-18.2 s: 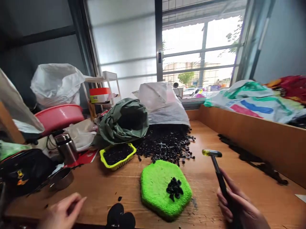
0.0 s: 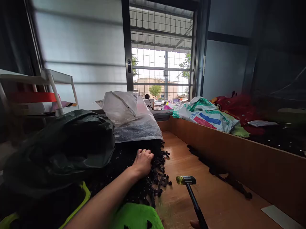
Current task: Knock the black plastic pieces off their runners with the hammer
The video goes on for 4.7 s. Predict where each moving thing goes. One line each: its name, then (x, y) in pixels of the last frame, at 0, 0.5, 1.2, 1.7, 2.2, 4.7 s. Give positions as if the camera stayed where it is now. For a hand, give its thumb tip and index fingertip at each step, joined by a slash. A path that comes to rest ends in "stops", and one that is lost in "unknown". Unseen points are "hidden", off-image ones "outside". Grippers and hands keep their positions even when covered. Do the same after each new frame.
left hand: (152, 167)/(153, 166) (116, 211)/(111, 215) outside outside outside outside

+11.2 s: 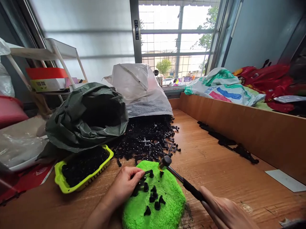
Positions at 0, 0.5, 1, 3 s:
small hammer with black handle and yellow tip: hidden (180, 176) (186, 177) (185, 169)
bunch of black plastic runners: (141, 181) (143, 166) (152, 162) (151, 159)
left hand: (146, 171)/(149, 178) (145, 162)/(140, 161) (154, 159)/(152, 157) (155, 158)/(149, 156)

